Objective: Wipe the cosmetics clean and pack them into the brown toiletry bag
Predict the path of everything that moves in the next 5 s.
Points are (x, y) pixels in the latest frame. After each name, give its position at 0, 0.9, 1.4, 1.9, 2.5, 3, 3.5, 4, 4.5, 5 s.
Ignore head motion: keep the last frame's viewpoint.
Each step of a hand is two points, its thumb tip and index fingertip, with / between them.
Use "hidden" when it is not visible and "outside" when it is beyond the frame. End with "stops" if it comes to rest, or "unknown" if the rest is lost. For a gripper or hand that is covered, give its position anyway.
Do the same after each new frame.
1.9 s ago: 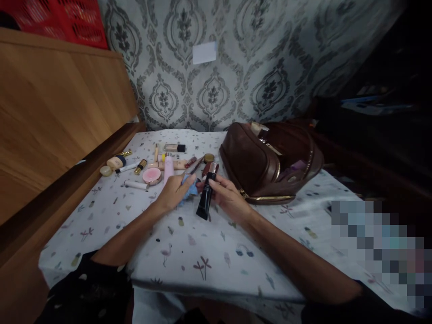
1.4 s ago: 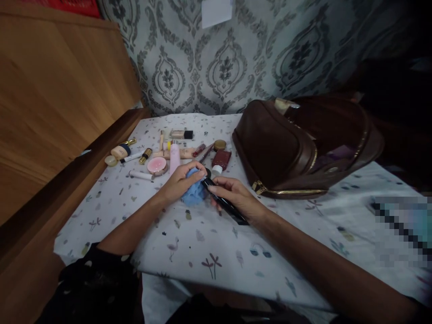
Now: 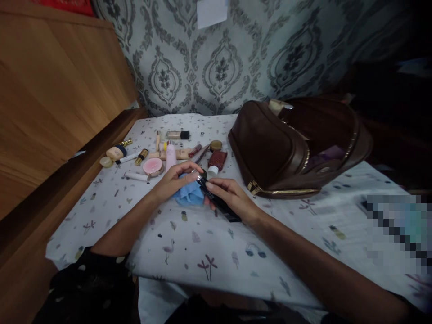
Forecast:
blue cleaning cloth: (190, 192) (201, 193) (196, 189) (198, 193) (200, 194) (202, 194) (205, 195) (205, 197) stops
black tube with silver cap: (218, 199) (213, 190) (206, 203) (236, 168) (346, 83) (330, 98) (316, 120) (317, 121) (315, 122) (313, 122)
left hand: (199, 174)/(201, 174) (212, 180)/(208, 168) (210, 178)/(209, 178) (207, 180)/(207, 179) (210, 186)/(211, 187) (212, 189)/(214, 191) (213, 193)/(216, 194) (213, 196)/(216, 195) (212, 198)/(214, 194) (210, 199)/(211, 193)
right hand: (203, 184)/(207, 196) (215, 177)/(213, 171) (213, 182)/(204, 175) (251, 150)/(254, 147) (346, 83)/(341, 66) (326, 98)/(325, 84) (312, 119)/(312, 111) (326, 109)/(318, 109) (334, 98)/(316, 99) (309, 137)/(290, 141)

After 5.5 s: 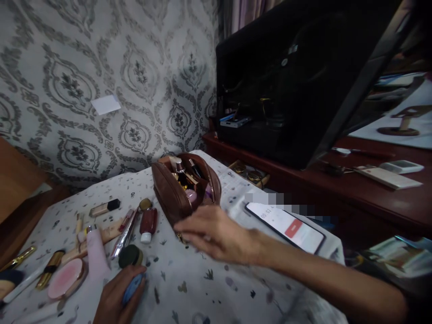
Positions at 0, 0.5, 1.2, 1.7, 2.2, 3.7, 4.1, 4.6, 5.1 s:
blue cleaning cloth: (132, 288) (130, 293) (106, 274) (104, 261) (69, 278) hidden (96, 286) (100, 306) (112, 308)
beige tube with silver cap: (79, 228) (79, 228) (79, 228) (79, 228) (79, 228) hidden (106, 238) (135, 297) (142, 301)
left hand: (142, 285)/(144, 271) (138, 292)/(142, 276) (112, 262)/(112, 270) (105, 258)/(107, 259) (61, 255)/(65, 254) unknown
right hand: (185, 234)/(175, 231) (138, 298)/(134, 304) (126, 281)/(128, 277) (123, 279)/(130, 272) (124, 272)/(132, 265) (123, 274)/(131, 269) (124, 275)/(129, 266) (120, 292)/(130, 292) (121, 316)/(131, 298)

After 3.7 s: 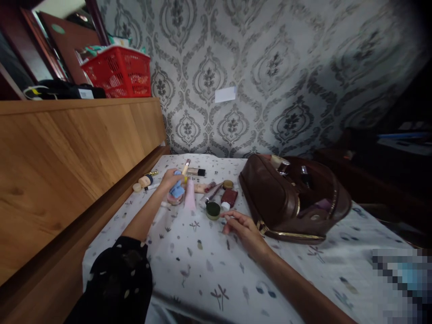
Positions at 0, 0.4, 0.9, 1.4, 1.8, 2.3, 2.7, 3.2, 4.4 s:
blue cleaning cloth: hidden (195, 210) (207, 219) (206, 228) (208, 226) (206, 224) (205, 223) (218, 232) (207, 215)
beige tube with silver cap: hidden (208, 188) (227, 232) (227, 239) (225, 230) (226, 230) (224, 226) (222, 218) (226, 214)
right hand: (224, 214)/(219, 217) (224, 215)/(218, 215) (226, 221)/(220, 228) (227, 232)/(219, 232) (219, 220)/(220, 227) (221, 230)/(222, 226) (220, 227)/(219, 222) (223, 221)/(218, 221) (229, 216)/(222, 221)

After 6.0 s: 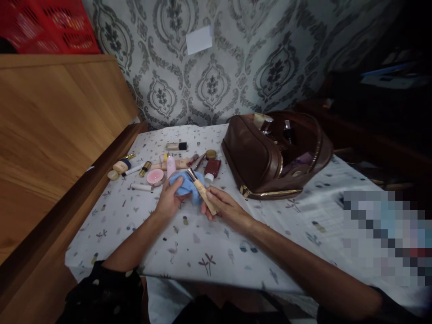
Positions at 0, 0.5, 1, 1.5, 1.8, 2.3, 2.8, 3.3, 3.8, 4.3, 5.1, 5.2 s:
blue cleaning cloth: (188, 186) (186, 190) (185, 190) (192, 197) (193, 202) (196, 211) (189, 206) (191, 206) (192, 208) (193, 211) stops
beige tube with silver cap: (202, 191) (200, 195) (200, 197) (199, 188) (197, 201) (214, 194) (207, 192) (209, 194) (240, 152) (306, 121) (300, 133) (298, 134)
left hand: (183, 176)/(183, 178) (191, 183)/(186, 176) (186, 181)/(185, 172) (198, 191)/(198, 181) (198, 193)/(200, 190) (202, 212)/(203, 199) (200, 195)/(195, 189) (202, 197)/(195, 198) (204, 202)/(198, 195) (204, 203)/(200, 199) (206, 206)/(202, 203) (206, 206)/(202, 204)
right hand: (205, 192)/(205, 201) (198, 204)/(201, 200) (201, 201)/(200, 206) (202, 199)/(204, 201) (206, 191)/(206, 192) (218, 180)/(223, 186) (225, 177)/(219, 172) (225, 175)/(230, 183) (263, 126)/(268, 135) (301, 102)/(306, 97) (299, 115)/(289, 118) (298, 116)/(287, 118)

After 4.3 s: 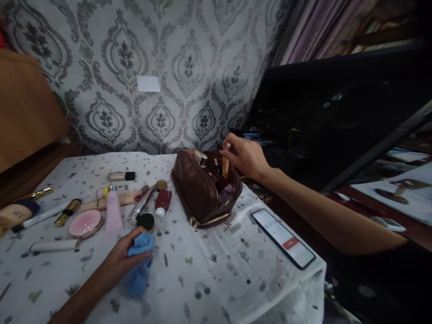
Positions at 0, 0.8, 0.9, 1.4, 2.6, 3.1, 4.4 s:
beige tube with silver cap: (225, 163) (223, 169) (222, 169) (222, 170) (218, 167) (219, 167) (223, 172)
left hand: (154, 248)/(149, 243) (155, 252)/(150, 248) (155, 252)/(150, 249) (155, 256)/(151, 249) (155, 257)/(152, 252) (156, 259)/(152, 254) (154, 260)/(153, 256)
right hand: (221, 150)/(223, 147) (221, 156)/(216, 157) (220, 157)/(214, 157) (222, 153)/(215, 152) (217, 164)/(220, 161) (217, 165)/(220, 163) (214, 160)/(212, 158)

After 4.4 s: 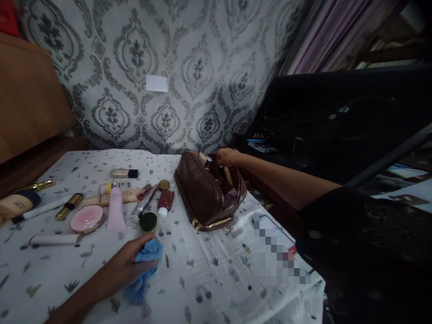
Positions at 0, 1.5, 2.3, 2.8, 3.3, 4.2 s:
blue cleaning cloth: (144, 268) (144, 270) (72, 203) (47, 208) (83, 208) (113, 221)
slim white tube with dark cap: (40, 210) (40, 210) (40, 210) (66, 204) (94, 197) (132, 219)
left hand: (157, 261)/(156, 256) (156, 263)/(155, 259) (79, 201)/(78, 194) (46, 213)/(38, 217) (93, 199)/(86, 202) (107, 204)/(107, 198)
right hand: (218, 163)/(216, 161) (223, 162)/(221, 161) (186, 185)/(194, 190) (119, 262)/(132, 264) (135, 241)/(131, 233) (142, 236)/(142, 229)

